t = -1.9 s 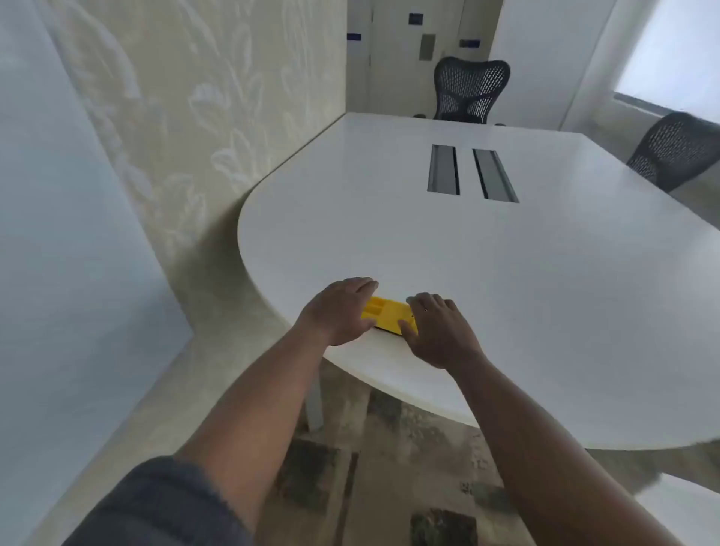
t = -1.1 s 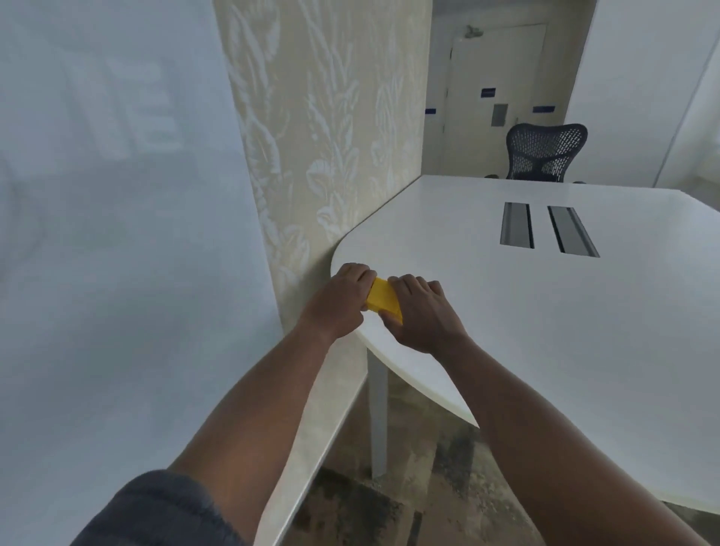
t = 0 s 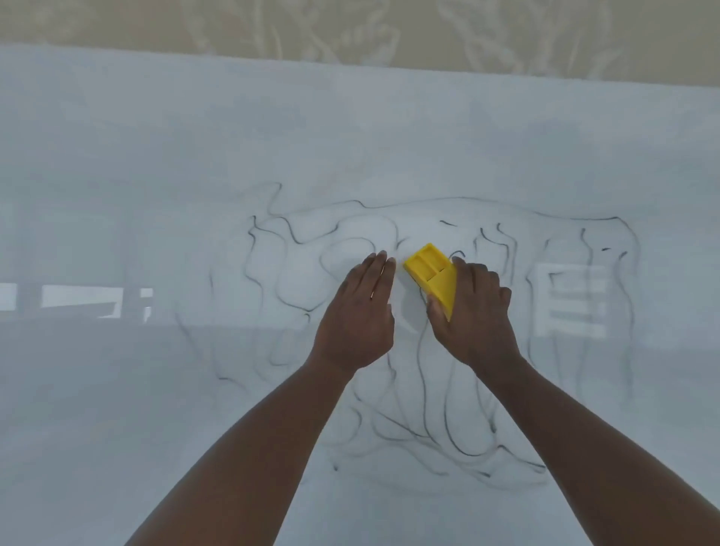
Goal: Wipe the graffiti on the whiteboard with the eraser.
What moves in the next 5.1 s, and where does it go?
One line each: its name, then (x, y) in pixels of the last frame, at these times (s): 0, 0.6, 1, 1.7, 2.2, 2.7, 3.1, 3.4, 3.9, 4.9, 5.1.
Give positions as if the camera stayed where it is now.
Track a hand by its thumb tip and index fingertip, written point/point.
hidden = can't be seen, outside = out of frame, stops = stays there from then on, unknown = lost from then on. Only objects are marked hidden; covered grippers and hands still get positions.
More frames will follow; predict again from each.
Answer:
yellow whiteboard eraser: (440, 280) (328, 223) (248, 191) (217, 418) (342, 478) (291, 446) (368, 393) (366, 372) (303, 336) (278, 298) (366, 266)
left hand: (381, 304)/(384, 264) (153, 283)/(143, 243) (139, 286)/(126, 248) (158, 314)/(146, 276) (201, 312)/(186, 274) (202, 312)/(185, 273) (199, 313)/(175, 273) (198, 314)/(174, 273) (189, 312)/(175, 274) (189, 320)/(179, 280) (226, 295)/(216, 254)
right hand: (435, 296)/(459, 268) (314, 234)/(346, 212) (236, 198)/(261, 175) (219, 438)/(202, 408) (339, 487)/(353, 459) (275, 450)/(313, 433) (354, 391)/(390, 387) (348, 370)/(388, 368) (289, 339)/(324, 324) (271, 303)/(292, 275) (355, 272)/(383, 252)

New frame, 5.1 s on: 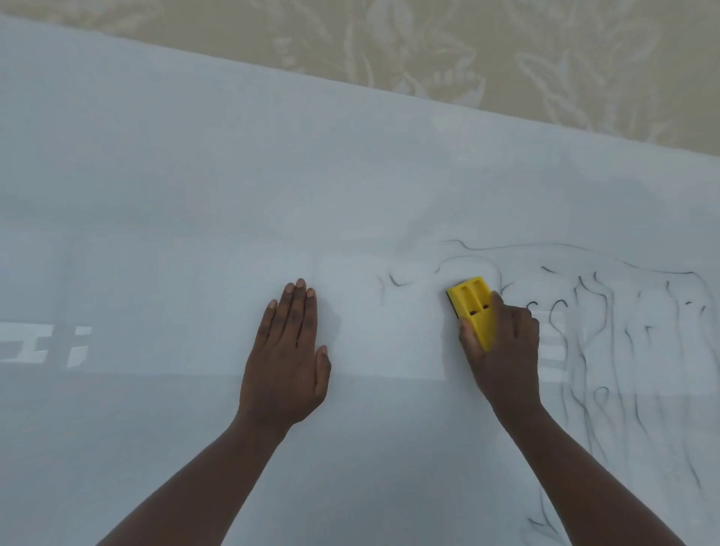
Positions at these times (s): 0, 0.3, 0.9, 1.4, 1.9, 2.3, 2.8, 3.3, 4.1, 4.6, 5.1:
yellow whiteboard eraser: (479, 314) (588, 292) (404, 262) (369, 269) (412, 274) (553, 258) (698, 272) outside outside (516, 542) outside
left hand: (315, 345)/(303, 293) (342, 311)/(324, 265) (339, 313)/(324, 267) (320, 343)/(298, 296) (357, 345)/(338, 294) (492, 320)/(482, 273) (517, 314)/(502, 272) (520, 317)/(505, 274) (480, 369)/(469, 318) (475, 372)/(464, 321) (484, 333)/(467, 286)
right hand: (470, 320)/(497, 299) (578, 290)/(608, 283) (397, 269)/(422, 245) (359, 276)/(384, 249) (402, 282)/(428, 256) (541, 265)/(572, 255) (686, 269)/(714, 274) outside outside (497, 545)/(530, 523) (713, 474)/outside

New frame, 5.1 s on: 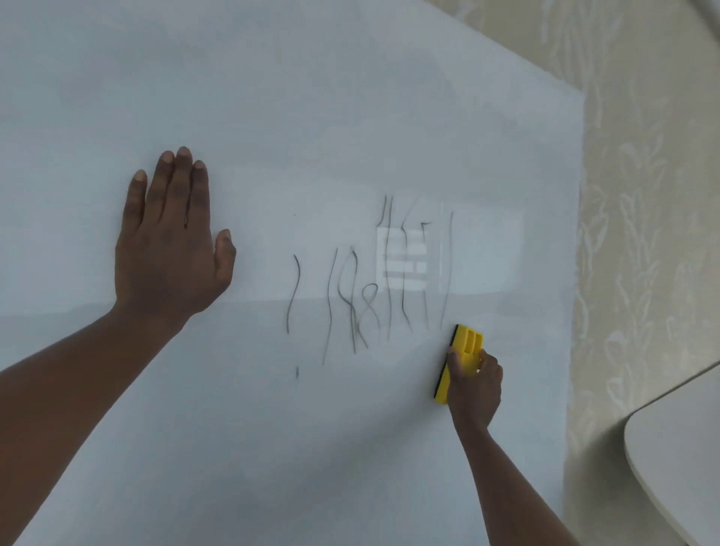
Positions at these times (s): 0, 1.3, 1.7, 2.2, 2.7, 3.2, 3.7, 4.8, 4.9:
yellow whiteboard eraser: (461, 361) (346, 182) (456, 222) (455, 206) (350, 290) (462, 314) (323, 216) (200, 331) (231, 333)
left hand: (218, 227)/(188, 162) (207, 230)/(184, 170) (207, 231)/(185, 172) (210, 232)/(185, 173) (211, 232)/(185, 172) (210, 232)/(185, 171) (191, 257)/(150, 195) (150, 359)/(140, 308) (184, 350)/(176, 301)
right hand: (453, 349)/(480, 353) (330, 186)/(364, 164) (447, 205)/(475, 209) (444, 197)/(474, 188) (337, 295)/(367, 270) (454, 301)/(482, 303) (304, 217)/(343, 197) (193, 357)/(206, 297) (246, 352)/(259, 302)

